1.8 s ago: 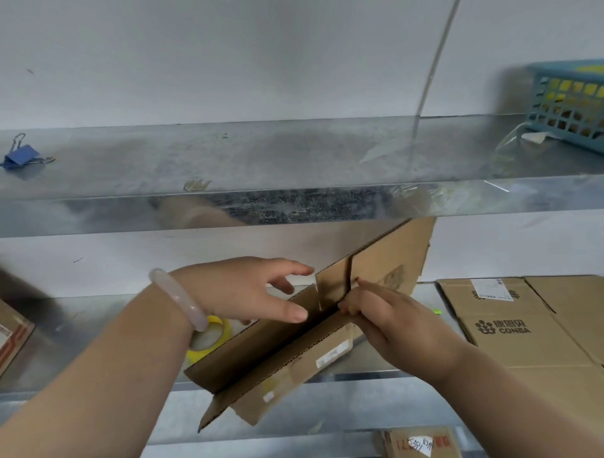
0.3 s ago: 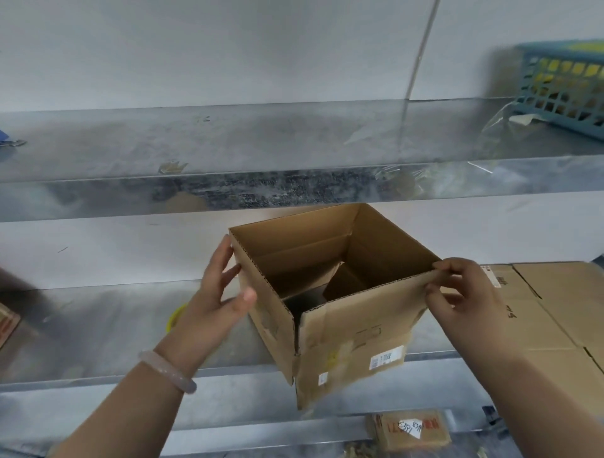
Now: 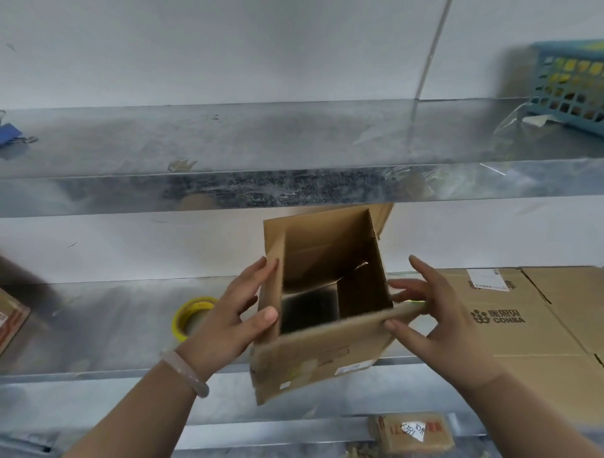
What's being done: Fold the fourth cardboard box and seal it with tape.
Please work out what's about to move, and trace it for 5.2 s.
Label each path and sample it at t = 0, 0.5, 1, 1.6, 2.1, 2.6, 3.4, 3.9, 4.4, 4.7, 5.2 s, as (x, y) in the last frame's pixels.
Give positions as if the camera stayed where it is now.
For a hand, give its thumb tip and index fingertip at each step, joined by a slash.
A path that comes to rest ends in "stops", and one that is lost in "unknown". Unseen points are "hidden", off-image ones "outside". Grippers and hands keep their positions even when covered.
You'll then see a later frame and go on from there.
brown cardboard box: (326, 307) (310, 303) (311, 299) (310, 307) (310, 326) (312, 309) (315, 326) (315, 330) (313, 330) (319, 327) (322, 330)
left hand: (278, 309)/(275, 257) (290, 326)/(288, 284) (275, 325)/(266, 281) (274, 313)/(248, 244) (275, 331)/(268, 287) (271, 287)/(264, 258) (275, 299)/(268, 275) (282, 326)/(273, 289) (286, 332)/(278, 299) (299, 331)/(291, 303) (297, 336)/(291, 306)
right hand: (385, 327)/(400, 263) (355, 354)/(344, 332) (351, 306)/(370, 271) (354, 306)/(385, 238) (340, 334)/(346, 284) (346, 292)/(358, 255) (344, 304)/(352, 274) (338, 330)/(355, 287) (337, 327)/(354, 289) (332, 290)/(333, 272) (311, 271)/(310, 261)

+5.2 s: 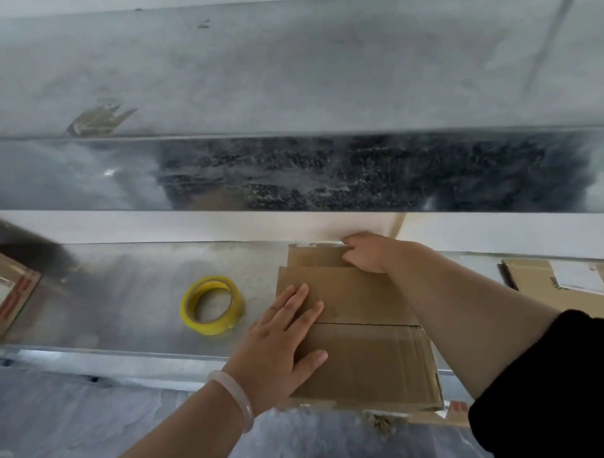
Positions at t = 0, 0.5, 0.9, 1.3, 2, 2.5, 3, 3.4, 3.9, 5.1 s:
brown cardboard box: (354, 330) (349, 349) (348, 371) (346, 370) outside (364, 416) (344, 350) (345, 354) stops
left hand: (325, 348)/(318, 301) (321, 361)/(315, 308) (319, 368)/(317, 310) (307, 356)/(311, 321) (297, 349)/(310, 313) (283, 313)/(294, 278) (289, 318)/(295, 282) (288, 300)/(296, 267) (290, 310)/(299, 276) (305, 343)/(313, 319)
right hand: (344, 253)/(343, 237) (389, 310)/(389, 268) (397, 373)/(391, 307) (386, 358)/(391, 310) (426, 350)/(417, 303) (425, 323)/(420, 272) (394, 312)/(400, 261) (400, 299)/(402, 250) (402, 307)/(404, 256) (395, 358)/(391, 299)

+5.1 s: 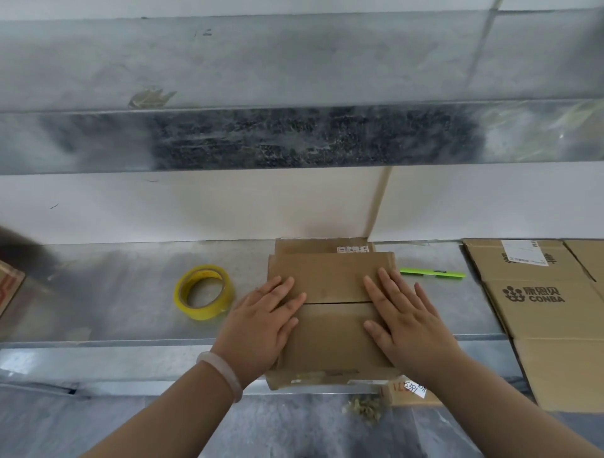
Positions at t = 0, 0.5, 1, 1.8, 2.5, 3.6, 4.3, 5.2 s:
yellow tape roll: (205, 292) (205, 292) (205, 292) (205, 292) (205, 292) (225, 282) (242, 296) (197, 300)
left hand: (295, 315)/(300, 296) (298, 322)/(306, 301) (297, 318)/(308, 292) (293, 309)/(306, 281) (287, 315)/(288, 283) (227, 299)/(230, 282) (250, 305)/(257, 280) (184, 265)/(177, 301)
right hand: (372, 316)/(368, 273) (367, 313)/(367, 296) (365, 312)/(357, 283) (375, 316)/(363, 267) (373, 326)/(372, 284) (263, 289)/(257, 243) (291, 284)/(290, 296) (370, 244)/(366, 255)

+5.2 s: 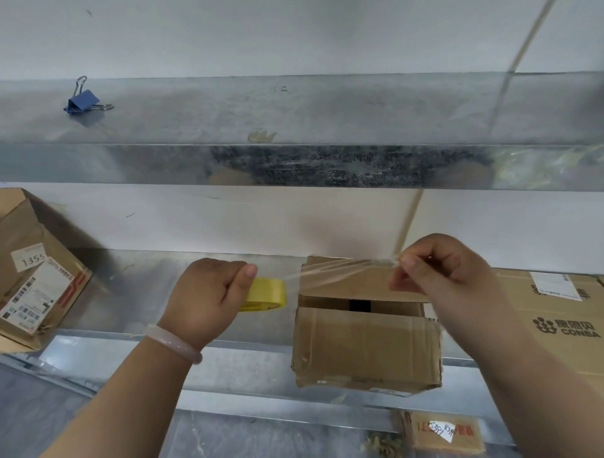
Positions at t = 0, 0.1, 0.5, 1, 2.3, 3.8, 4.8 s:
yellow tape roll: (257, 294) (243, 293) (249, 289) (262, 263) (217, 273) (241, 294) (261, 292)
left hand: (250, 263)/(236, 296) (233, 261)/(225, 290) (243, 262)/(232, 286) (260, 229)/(235, 260) (209, 243)/(189, 274) (241, 276)/(226, 297) (275, 281)/(252, 296)
right hand: (405, 255)/(401, 264) (436, 247)/(432, 256) (529, 263)/(511, 268) (489, 309)/(477, 311) (422, 321)/(414, 308) (443, 305)/(435, 307) (459, 306)/(450, 306)

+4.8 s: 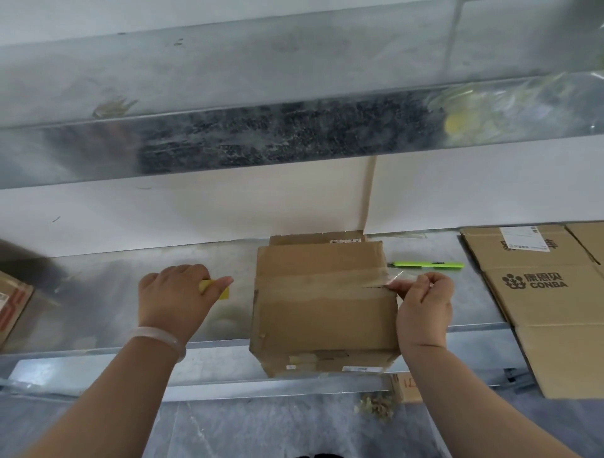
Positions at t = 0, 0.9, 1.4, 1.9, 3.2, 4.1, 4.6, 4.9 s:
yellow tape roll: (212, 289) (228, 293) (235, 296) (243, 299) stops
left hand: (226, 275)/(204, 294) (249, 286)/(230, 289) (260, 301)/(245, 274) (262, 298)/(263, 283) (264, 302)/(265, 289) (268, 289)/(274, 269) stops
right hand: (425, 277)/(416, 277) (422, 271)/(417, 273) (421, 272)/(415, 273) (427, 275)/(418, 275) (394, 300)/(384, 290) (415, 278)/(414, 285) (389, 291)/(390, 295) (393, 299)/(380, 293)

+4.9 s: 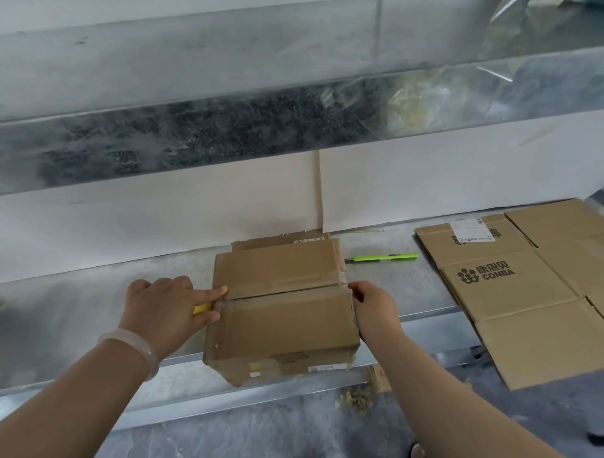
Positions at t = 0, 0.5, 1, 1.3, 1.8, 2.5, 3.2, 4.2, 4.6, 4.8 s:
yellow tape roll: (201, 308) (203, 308) (189, 314) (163, 314) (145, 317) (167, 315) hidden (125, 309) hidden hidden
green utility knife: (383, 257) (383, 257) (383, 257) (383, 257) (383, 257) (383, 257) (363, 256) (242, 278) (247, 279) (249, 279)
left hand: (223, 300)/(228, 279) (225, 300)/(230, 279) (187, 303)/(204, 285) (167, 306)/(185, 292) (201, 308)/(213, 303) (205, 328)/(207, 326) (214, 303)/(220, 293) (195, 305)/(208, 289) (180, 318)/(186, 300) (178, 318)/(184, 302)
right hand: (352, 294)/(340, 290) (281, 321)/(292, 289) (284, 325)/(292, 295) (285, 325)/(293, 295) (285, 324)/(294, 296) (385, 260)/(385, 232) (366, 270)/(353, 270) (252, 297)/(254, 293) (248, 298)/(258, 294) (252, 296)/(264, 305)

